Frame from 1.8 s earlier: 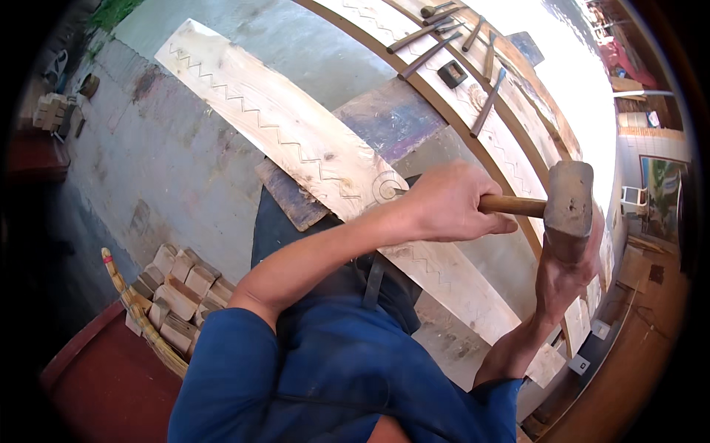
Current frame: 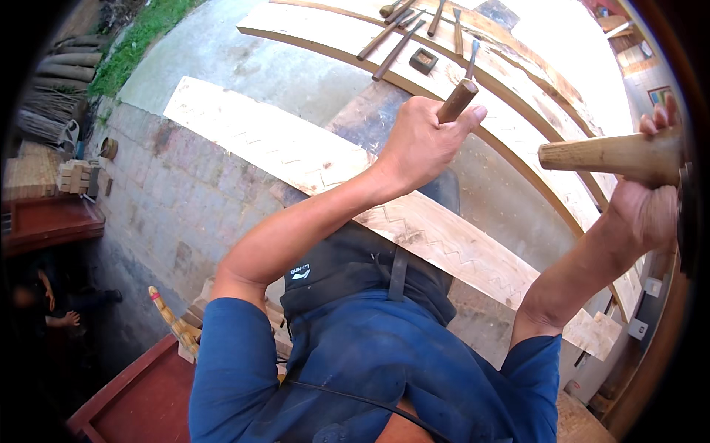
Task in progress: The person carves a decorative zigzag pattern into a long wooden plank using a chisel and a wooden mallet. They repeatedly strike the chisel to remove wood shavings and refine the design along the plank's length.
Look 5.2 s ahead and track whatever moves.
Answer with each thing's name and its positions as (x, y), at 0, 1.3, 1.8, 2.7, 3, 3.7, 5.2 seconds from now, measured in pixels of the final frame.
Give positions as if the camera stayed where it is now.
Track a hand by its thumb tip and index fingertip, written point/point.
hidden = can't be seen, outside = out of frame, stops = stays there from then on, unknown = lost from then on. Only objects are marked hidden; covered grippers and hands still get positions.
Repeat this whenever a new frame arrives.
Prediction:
wooden mallet: (638, 155) (594, 70) (614, 122) (548, 114) (532, 113) (493, 100) (422, 90)
narrow chisel with brown handle: (446, 114) (435, 152) (396, 115) (333, 128) (332, 136) (339, 140) (359, 157)
left hand: (484, 115)/(438, 149) (480, 169)/(423, 179) (437, 95)/(411, 141) (348, 86)/(344, 144) (347, 96)/(341, 154) (358, 97)/(352, 151) (394, 127)/(367, 170)
right hand: (631, 108)/(651, 85) (554, 101)/(571, 67) (634, 79)/(622, 51) (509, 136)/(529, 109) (498, 137)/(518, 109) (464, 133)/(487, 89) (415, 66)/(419, 46)

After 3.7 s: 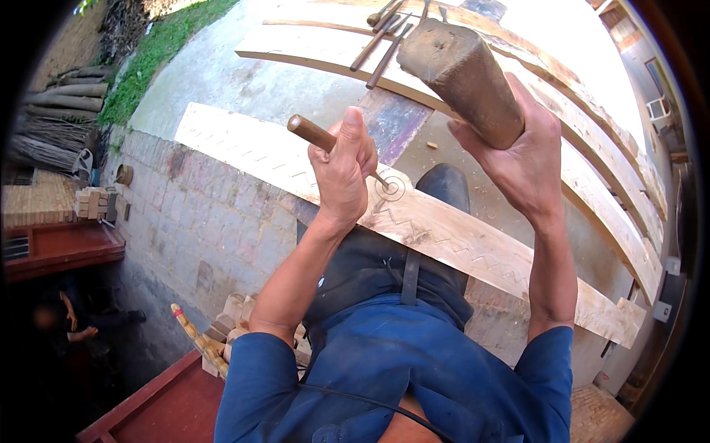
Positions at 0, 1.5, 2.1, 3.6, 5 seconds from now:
wooden mallet: (475, 91) (399, 91) (398, 79) (417, 73) (506, 111)
narrow chisel with brown handle: (336, 148) (359, 164) (362, 159) (373, 151) (327, 137)
left hand: (348, 106)/(350, 157) (385, 130)/(367, 174) (390, 127)/(375, 174) (399, 126)/(375, 165) (351, 101)/(340, 157)
right hand: (450, 127)/(468, 81) (389, 70)/(390, 51) (408, 71)/(387, 27) (418, 66)/(392, 25) (501, 145)/(507, 97)

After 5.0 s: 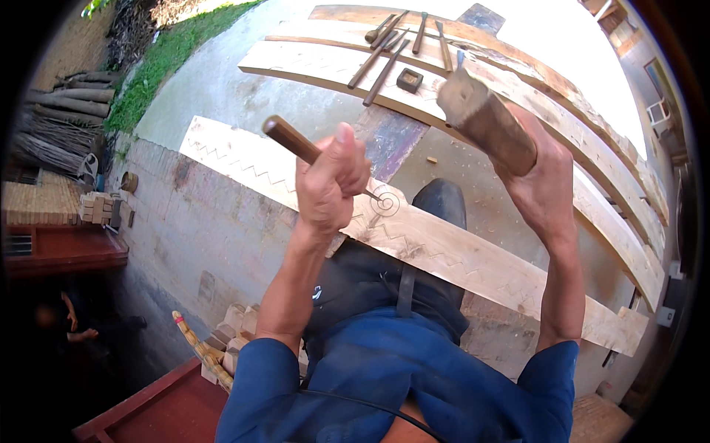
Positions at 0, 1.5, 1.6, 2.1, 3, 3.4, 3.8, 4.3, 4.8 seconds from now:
wooden mallet: (496, 127) (481, 276) stops
narrow chisel with brown handle: (317, 158) (424, 100) (431, 96) (429, 82) (421, 85) stops
wide flat chisel with dark reddish handle: hidden (455, 87) (455, 87) (455, 87) (425, 72) (370, 62) (368, 54) (417, 29) (363, 60)
left hand: (342, 123)/(333, 176) (416, 117)/(422, 112) (423, 107)/(427, 105) (428, 94)/(429, 93) (399, 72)/(393, 65) (342, 59)/(338, 58) (362, 46)/(354, 44) (424, 36)/(415, 35) (368, 63)/(353, 64)
right hand: (492, 161)/(496, 113) (458, 284)/(491, 252) stops

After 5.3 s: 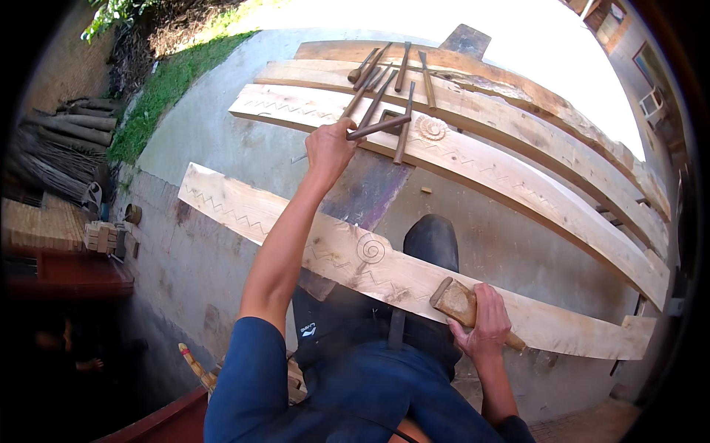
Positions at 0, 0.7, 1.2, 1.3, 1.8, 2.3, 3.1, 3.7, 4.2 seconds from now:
wooden mallet: (473, 311) (515, 320) (513, 317) (512, 316) (515, 318) (537, 305) (528, 308) (523, 309) (530, 318)
wide flat chisel with dark reddish handle: (355, 134) (458, 263) (462, 277) (460, 271) (457, 264) (455, 265) (451, 265) (451, 282) (447, 286)
left hand: (364, 140)/(352, 131) (472, 275)/(471, 256) (472, 289)/(474, 272) (472, 285)/(473, 268) (469, 276)/(468, 259) (468, 276)/(464, 262) (467, 275)/(463, 263) (471, 298)/(462, 284) (464, 302)/(452, 288)
right hand: (452, 319)/(480, 287) (529, 300)/(516, 288) (514, 301)/(516, 289) (513, 301)/(515, 288) (514, 300)/(516, 287) (526, 294)/(534, 286) (514, 303)/(523, 294) (512, 300)/(518, 296) (528, 303)/(537, 295)

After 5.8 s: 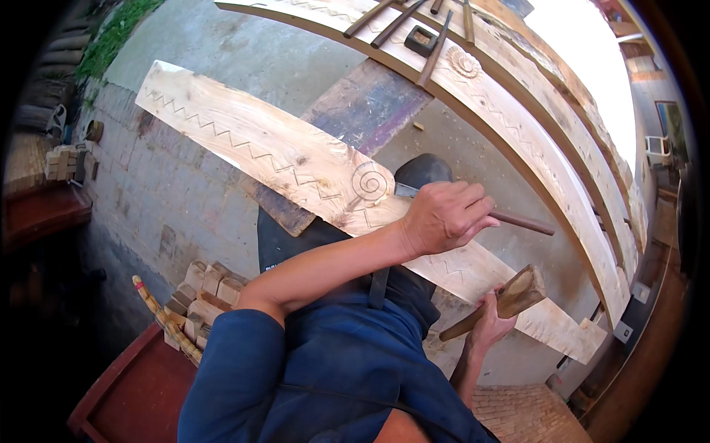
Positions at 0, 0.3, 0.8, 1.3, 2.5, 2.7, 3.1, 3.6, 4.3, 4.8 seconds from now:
wooden mallet: (501, 301) (509, 288) (564, 237) (559, 201) (535, 250) (527, 249) (548, 224) (574, 154) (558, 131) (531, 229)
wide flat chisel with dark reddish handle: (475, 210) (476, 181) (473, 174) (469, 172) (468, 199) (466, 180) (463, 147) (461, 137) (455, 128) (404, 236)
left hand: (491, 226)/(486, 209) (493, 193)/(484, 179) (491, 184)/(482, 172) (488, 179)/(479, 169) (484, 210)/(481, 196) (483, 188)/(480, 177) (477, 151)/(477, 132) (472, 142)/(473, 121) (463, 136)/(464, 112) (412, 240)/(424, 219)
right hand: (490, 292)/(501, 286) (495, 281)/(505, 273) (558, 222)/(562, 215) (546, 195)/(551, 188) (530, 245)/(558, 228) (524, 244)/(550, 225) (538, 223)/(564, 205) (553, 137)/(564, 128) (541, 133)/(557, 105) (525, 227)/(548, 200)

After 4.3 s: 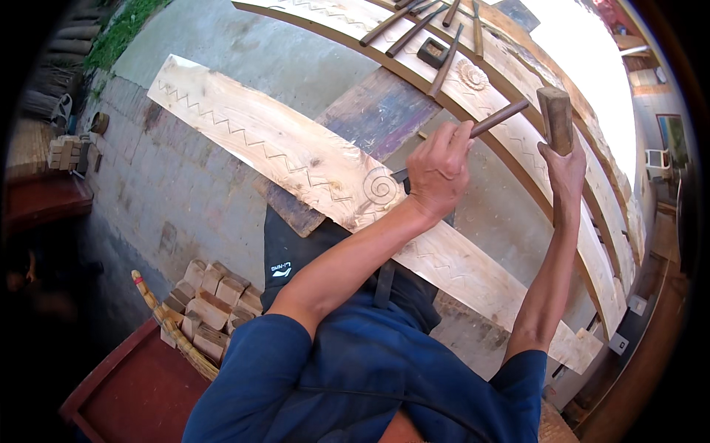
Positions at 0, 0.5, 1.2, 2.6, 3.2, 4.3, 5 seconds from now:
wooden mallet: (559, 144) (531, 238) (503, 241) stops
wide flat chisel with dark reddish handle: (463, 138) (410, 240) (395, 186) (400, 272) (402, 265) (389, 287) (293, 172)
left hand: (470, 146)/(472, 123) (418, 245)/(430, 224) (385, 186)/(397, 176) (403, 278)/(408, 268) (411, 277)/(409, 264) (396, 299)/(392, 286) (320, 197)/(320, 181)
right hand: (543, 145)/(559, 119) (526, 236)/(548, 209) (502, 241)/(524, 214) (503, 239)/(523, 214) (502, 237)/(523, 214) (503, 237)/(522, 213) (503, 232)/(523, 211)

